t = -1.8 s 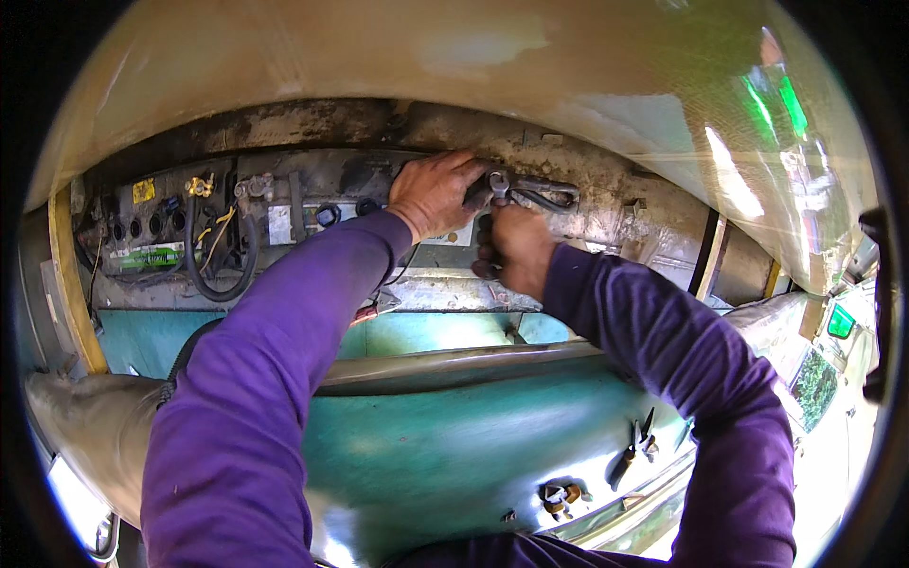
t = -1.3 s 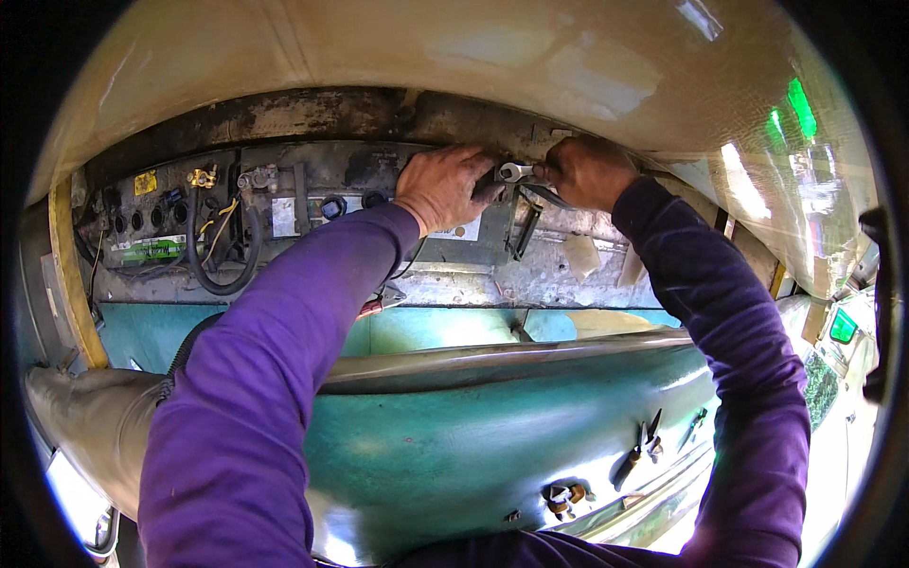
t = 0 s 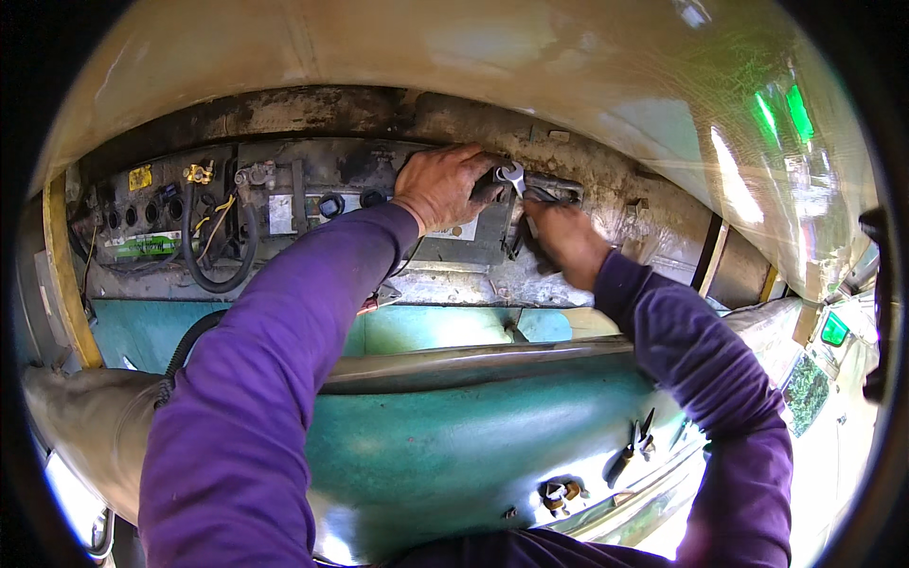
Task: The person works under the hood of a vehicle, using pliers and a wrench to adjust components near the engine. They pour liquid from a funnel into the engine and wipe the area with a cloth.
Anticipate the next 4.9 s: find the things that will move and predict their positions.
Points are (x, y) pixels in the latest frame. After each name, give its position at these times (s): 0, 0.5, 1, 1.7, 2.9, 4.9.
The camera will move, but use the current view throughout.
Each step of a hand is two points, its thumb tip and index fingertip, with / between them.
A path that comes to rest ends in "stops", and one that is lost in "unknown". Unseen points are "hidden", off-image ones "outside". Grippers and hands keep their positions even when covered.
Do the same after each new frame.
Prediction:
large silver combination wrench: (524, 196) (534, 171) (503, 195) (533, 174) (535, 176) (516, 192)
right hand: (517, 202)/(518, 209) (532, 169)/(556, 178) (476, 246)/(477, 235) (530, 171)/(558, 185) (533, 179)/(556, 190) (510, 215)/(514, 209)

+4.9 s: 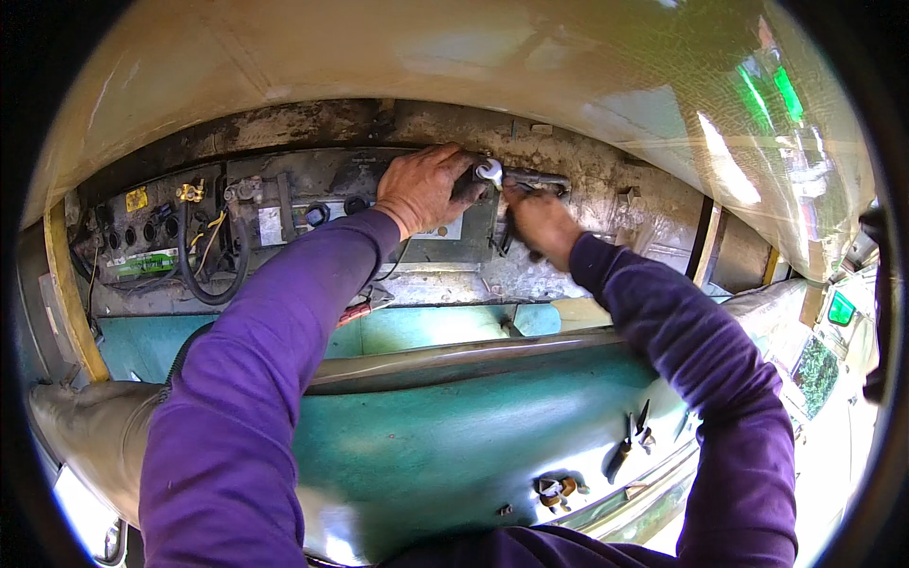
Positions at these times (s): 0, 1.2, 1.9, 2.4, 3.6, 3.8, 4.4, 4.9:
large silver combination wrench: (503, 189) (516, 180) (506, 177) (509, 183) (509, 199) (509, 194) (508, 256) (281, 187)
left hand: (477, 186)/(468, 160) (483, 189)/(474, 160) (481, 185)/(468, 156) (485, 186)/(470, 162) (474, 197)/(472, 165) (476, 196)/(476, 152) (317, 250)/(309, 225) (137, 172)/(139, 169)
right hand: (498, 212)/(502, 206) (512, 178)/(544, 195) (500, 187)/(516, 199) (506, 195)/(516, 191) (493, 223)/(493, 234) (512, 214)/(507, 227) (533, 288)/(545, 259) (280, 197)/(305, 208)

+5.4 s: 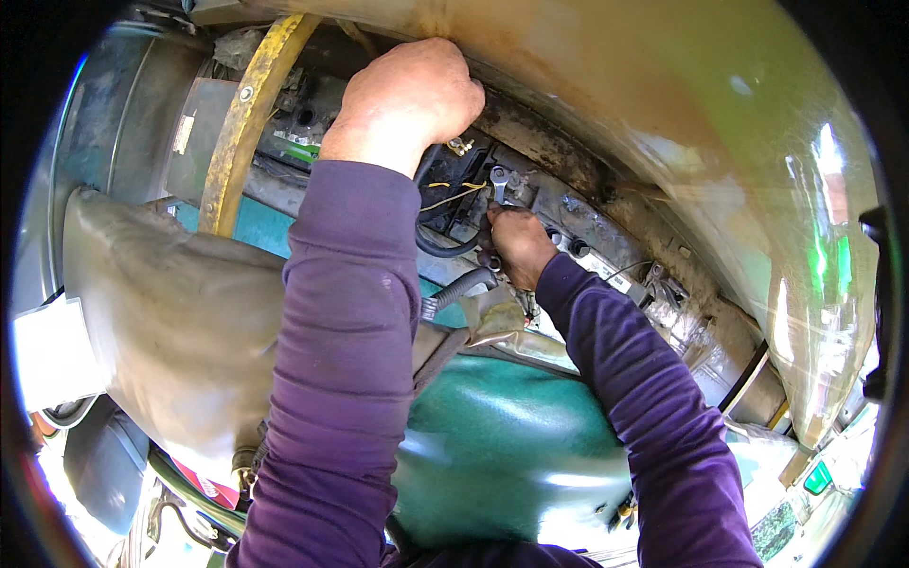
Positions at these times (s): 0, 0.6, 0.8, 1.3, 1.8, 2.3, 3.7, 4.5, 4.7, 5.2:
large silver combination wrench: (498, 197) (564, 190) (618, 236) (642, 205) (641, 213) stops
left hand: (461, 84)/(429, 87) (464, 120)/(449, 113) (474, 139)/(458, 125) (483, 168)/(471, 145) (480, 165)/(461, 146) (483, 175)/(463, 154) (481, 168)/(454, 151) (529, 238)/(519, 215) (545, 234)/(532, 218) (533, 185)/(522, 169)
right hand: (489, 219)/(490, 223) (575, 212)/(584, 207) (624, 253)/(630, 243) (649, 233)/(641, 232) (646, 245)/(636, 241) (651, 244)/(641, 233) (651, 246)/(641, 236) (653, 243)/(646, 241) (649, 240)/(642, 230) (652, 235)/(645, 230)

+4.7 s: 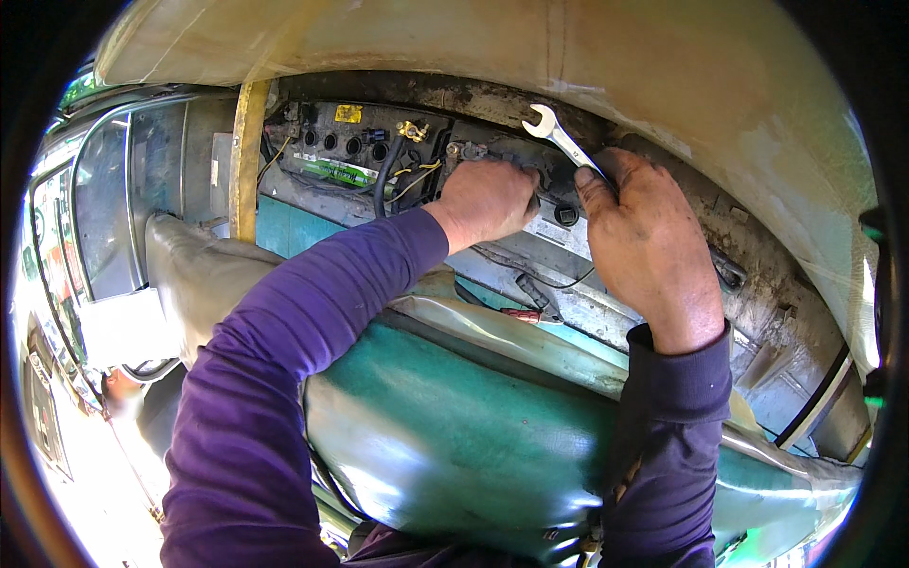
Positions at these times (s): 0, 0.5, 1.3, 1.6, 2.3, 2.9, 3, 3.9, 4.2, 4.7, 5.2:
large silver combination wrench: (575, 153) (579, 149) (578, 151) (576, 153) (574, 152) (572, 153) (572, 155) (553, 203) (523, 167) (532, 172) hidden
left hand: (527, 204)/(515, 189) (500, 153)/(493, 140) (457, 172)/(448, 176) (457, 173)/(450, 172) (446, 206)/(432, 200) (461, 205)/(446, 192) (455, 224)/(443, 205) (417, 171)/(415, 164) (439, 214)/(451, 206) (447, 231)/(462, 227) (448, 230)/(461, 219)
right hand: (585, 177)/(598, 170) (588, 168)/(600, 169) (588, 174)/(600, 175) (581, 171)/(595, 172) (581, 171)/(595, 176) (579, 173)/(593, 175) (577, 173)/(591, 174) (564, 212)/(579, 211) (532, 175)/(559, 181) (537, 179)/(563, 188) (497, 165)/(512, 170)

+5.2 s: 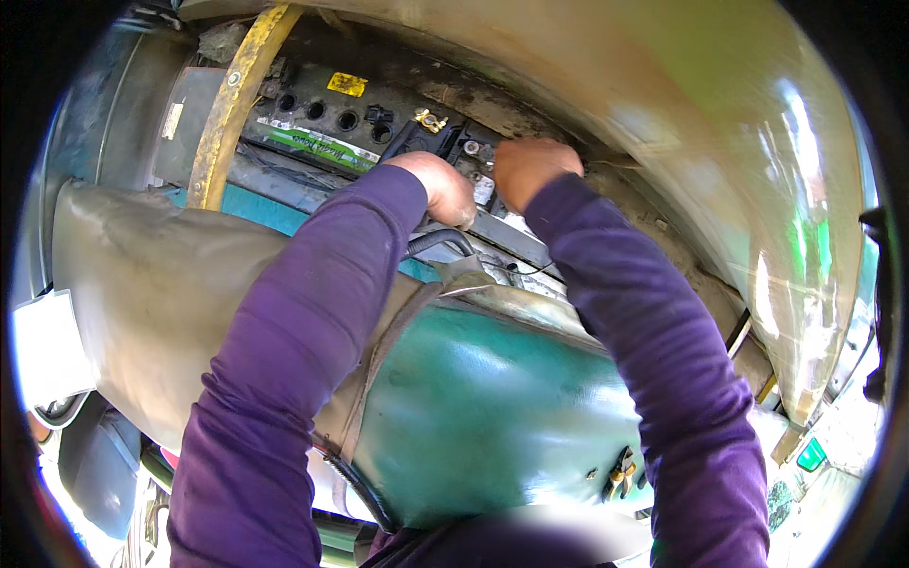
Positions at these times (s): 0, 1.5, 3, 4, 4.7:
small slim metal wrench: hidden hidden (517, 421) (612, 528) (500, 171)
left hand: (454, 222)/(450, 212) (436, 192)/(433, 162) (507, 477)/(514, 468) (450, 141)/(428, 113) (441, 167)/(437, 158)
right hand: (519, 171)/(522, 176) (678, 466)/(690, 457) (502, 422)/(497, 419) (598, 541)/(594, 537) (522, 189)/(525, 183)

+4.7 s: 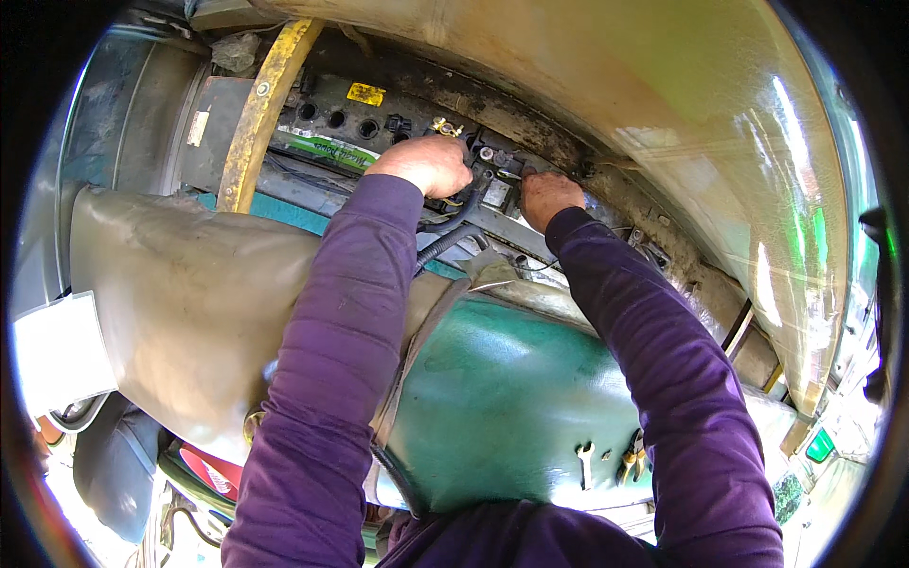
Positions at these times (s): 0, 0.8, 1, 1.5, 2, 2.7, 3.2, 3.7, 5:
left hand: (459, 173)/(454, 164) (469, 160)/(463, 151) (463, 161)/(459, 156) (463, 162)/(456, 142) (461, 159)/(453, 140) stops
right hand: (533, 190)/(535, 185) (503, 190)/(515, 186) (519, 197)/(525, 194) (536, 191)/(539, 188) (503, 188)/(513, 191) (531, 194)/(534, 193) (513, 183)/(518, 184) (537, 196)/(540, 198) (532, 192)/(532, 193)

